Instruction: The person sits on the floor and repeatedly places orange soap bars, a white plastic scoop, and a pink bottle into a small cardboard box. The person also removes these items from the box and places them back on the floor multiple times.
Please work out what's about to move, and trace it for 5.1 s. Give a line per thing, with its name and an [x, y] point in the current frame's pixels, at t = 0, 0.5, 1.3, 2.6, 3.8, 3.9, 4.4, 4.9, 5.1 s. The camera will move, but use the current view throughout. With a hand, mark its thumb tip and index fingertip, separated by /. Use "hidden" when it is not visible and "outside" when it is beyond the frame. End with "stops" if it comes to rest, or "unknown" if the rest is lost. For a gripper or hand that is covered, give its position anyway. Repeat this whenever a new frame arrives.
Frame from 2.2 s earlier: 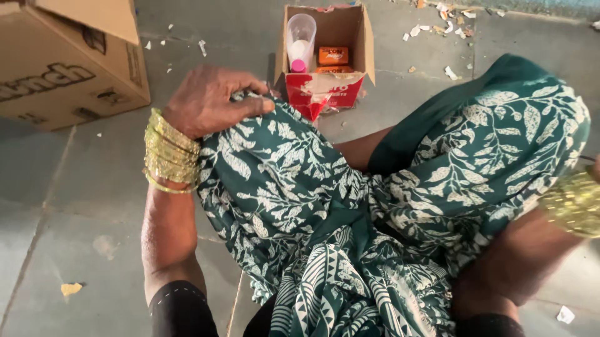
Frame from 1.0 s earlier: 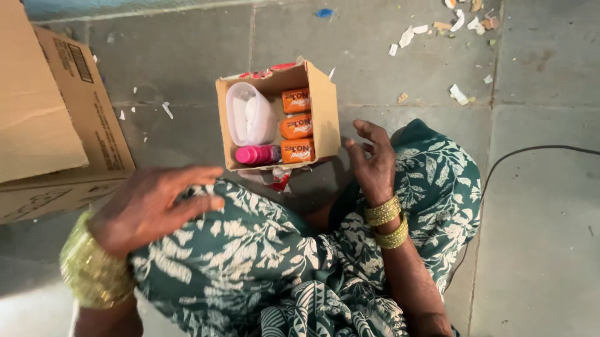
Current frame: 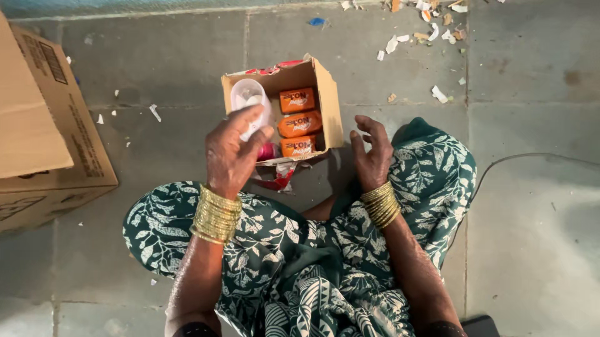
small open cardboard box: [280, 114] [280, 114] [293, 123] [301, 121] [287, 118] [286, 118] [290, 121] stops
translucent white plastic scoop container: [250, 101] [250, 101] [250, 101] [288, 112] [453, 62] [454, 63] [459, 67] stops
pink bottle: [266, 151] [266, 151] [266, 151] [266, 151] [266, 151] [266, 151] [272, 156] [274, 135] [290, 120]
left hand: [270, 130]/[260, 109] [215, 105]/[211, 101] [237, 111]/[244, 107] [277, 154]/[256, 109] [268, 151]/[247, 109] [269, 150]/[246, 108] [269, 150]/[237, 108] [252, 127]/[228, 114] [247, 126]/[227, 113]
right hand: [354, 134]/[359, 117] [257, 160]/[250, 139] [267, 160]/[253, 154] [302, 108]/[305, 96] [468, 64]/[483, 65] [472, 64]/[490, 72] [272, 158]/[269, 133] [264, 145]/[266, 126] [292, 124]/[296, 101]

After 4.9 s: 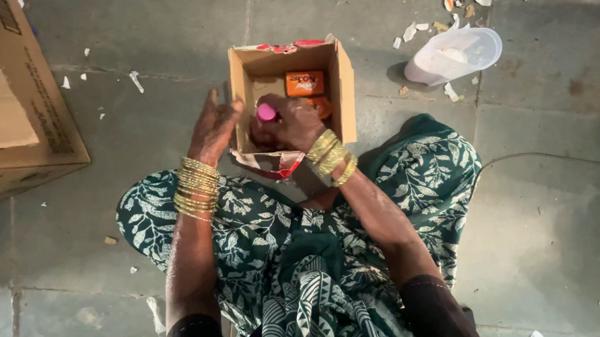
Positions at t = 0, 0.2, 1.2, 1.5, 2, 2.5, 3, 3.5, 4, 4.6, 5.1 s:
pink bottle: [266, 116] [290, 100] [451, 90] [444, 90] [445, 85] [448, 79] [434, 85] stops
orange soap bar: [305, 83] [305, 83] [305, 83] [305, 83] [305, 83] [305, 83] [305, 83] [292, 95] [296, 96] [277, 97] [381, 77]
left hand: [243, 106]/[213, 89] [237, 105]/[212, 88] [253, 115]/[235, 92] [254, 117]/[238, 93] [255, 118]/[239, 94] [256, 119]/[240, 95] [256, 123]/[239, 99] [253, 128]/[235, 101] [257, 128]/[236, 103] [251, 124]/[237, 97] [253, 121]/[235, 95]
right hand: [258, 127]/[261, 105] [295, 105]/[300, 79] [465, 74]/[487, 90] [451, 71]/[480, 86] [441, 78]/[471, 73] [445, 73]/[482, 65] [452, 77]/[478, 69] [293, 104]/[290, 86] [303, 111]/[298, 84] [289, 101]/[284, 79] [387, 78]/[390, 62]

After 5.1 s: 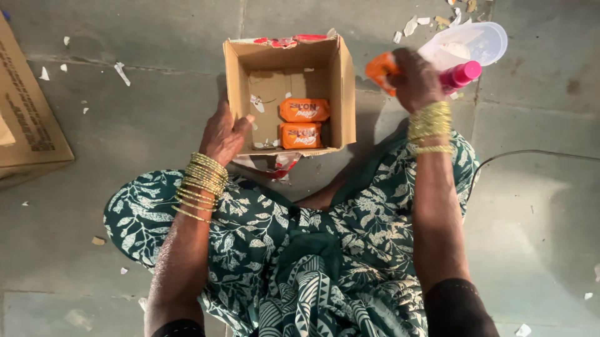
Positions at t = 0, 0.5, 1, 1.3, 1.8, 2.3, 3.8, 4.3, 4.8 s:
orange soap bar: [383, 71] [370, 69] stops
orange soap bar: [304, 110] [304, 110] [304, 110] [293, 112] [278, 100] [387, 64] [370, 94] stops
orange soap bar: [301, 136] [301, 136] [301, 136] [301, 136] [301, 136] [301, 136] [295, 141] [352, 81] [367, 115]
left hand: [252, 116]/[232, 88] [254, 118]/[236, 93] [250, 122]/[233, 90] [254, 120]/[236, 100] [251, 117]/[231, 89] [253, 118]/[235, 94] [255, 121]/[235, 92] [253, 118]/[235, 83] [251, 115]/[237, 97]
right hand: [389, 72]/[393, 56] [375, 63]/[370, 50] [291, 100]/[289, 89] [304, 116]/[294, 101] [285, 102]/[279, 83] [391, 70]/[391, 49] [305, 146]/[290, 123] [357, 95]/[372, 62] [360, 125]/[359, 109]

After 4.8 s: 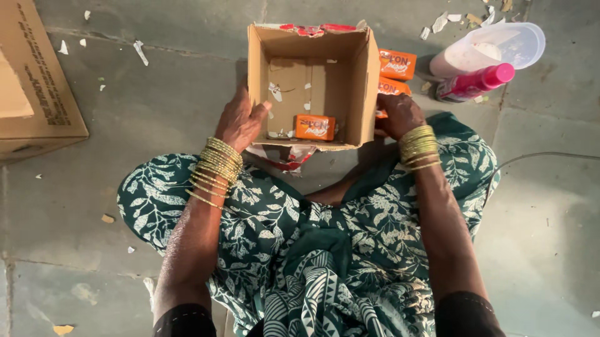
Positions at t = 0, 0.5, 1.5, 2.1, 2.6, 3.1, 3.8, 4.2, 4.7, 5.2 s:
small open cardboard box: [311, 88] [316, 89] [322, 88] [313, 86] [296, 78] [296, 78] [292, 73] [301, 73] [289, 81] [289, 81]
translucent white plastic scoop container: [489, 50] [489, 50] [489, 50] [489, 50] [489, 50] [489, 50] [489, 50] [489, 50] [489, 50] [501, 39]
orange soap bar: [315, 127] [315, 127] [310, 129] [418, 77] [361, 139] [360, 136] stops
left hand: [266, 103]/[253, 84] [268, 106]/[253, 70] [274, 102]/[255, 74] [260, 95]/[248, 66] [251, 91]/[231, 51] [251, 91]/[232, 52] [261, 85]/[238, 57] [273, 81]/[251, 49] [468, 43]/[478, 20] [490, 19]/[487, 11]
right hand: [375, 121]/[376, 105] [412, 47]/[410, 43] [303, 129]/[302, 107] [419, 89]/[431, 61] [361, 136]/[364, 125] [367, 137]/[368, 130] [385, 95]/[390, 88] [391, 87]/[392, 80] [395, 86]/[395, 79] [384, 89]/[385, 92]

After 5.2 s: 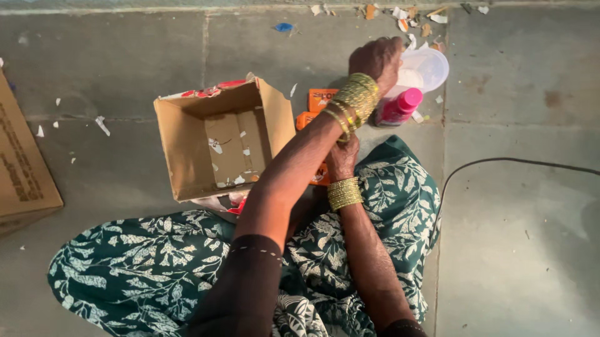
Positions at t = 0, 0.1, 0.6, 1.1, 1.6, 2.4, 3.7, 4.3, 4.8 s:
translucent white plastic scoop container: [415, 72] [418, 71] [409, 64] [375, 35] [183, 123] [209, 134] [198, 149] [193, 140] [193, 140]
pink bottle: [399, 107] [399, 107] [399, 107] [399, 107] [399, 107] [399, 107] [399, 107] [399, 107] [337, 110]
left hand: [399, 58]/[394, 52] [400, 54]/[399, 55] [384, 55]/[386, 53] [343, 28]/[339, 28] [148, 122]/[136, 131] [187, 142]/[181, 147] [182, 115]/[179, 115] [319, 111]/[322, 99] [404, 110]/[412, 100]
right hand: [327, 132]/[330, 133] [326, 133]/[329, 132] [328, 129]/[330, 127] [330, 125]/[331, 122] [322, 126]/[323, 125] [316, 132]/[316, 129] [315, 135]/[315, 131] [305, 145]/[303, 133] [301, 135]/[300, 127]

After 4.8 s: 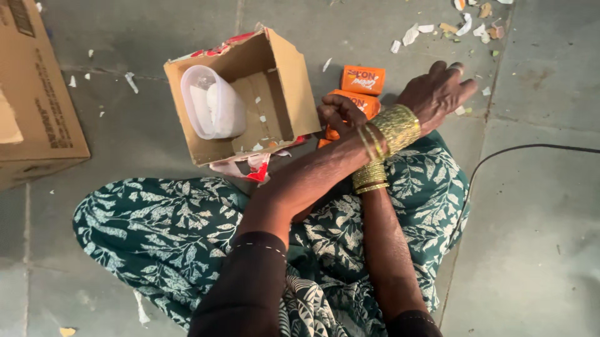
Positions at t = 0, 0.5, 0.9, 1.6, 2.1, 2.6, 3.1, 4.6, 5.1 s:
pink bottle: [370, 101] [255, 105] [214, 149] [213, 154] [216, 155] [210, 155] [208, 156] [226, 152] [226, 152]
left hand: [450, 95]/[463, 85] [257, 114]/[244, 90] [210, 154]/[204, 139] [199, 163]/[204, 148] [199, 160]/[202, 147] [204, 161]/[202, 144] [198, 165]/[200, 147] [216, 122]/[207, 124] [220, 122]/[204, 106]

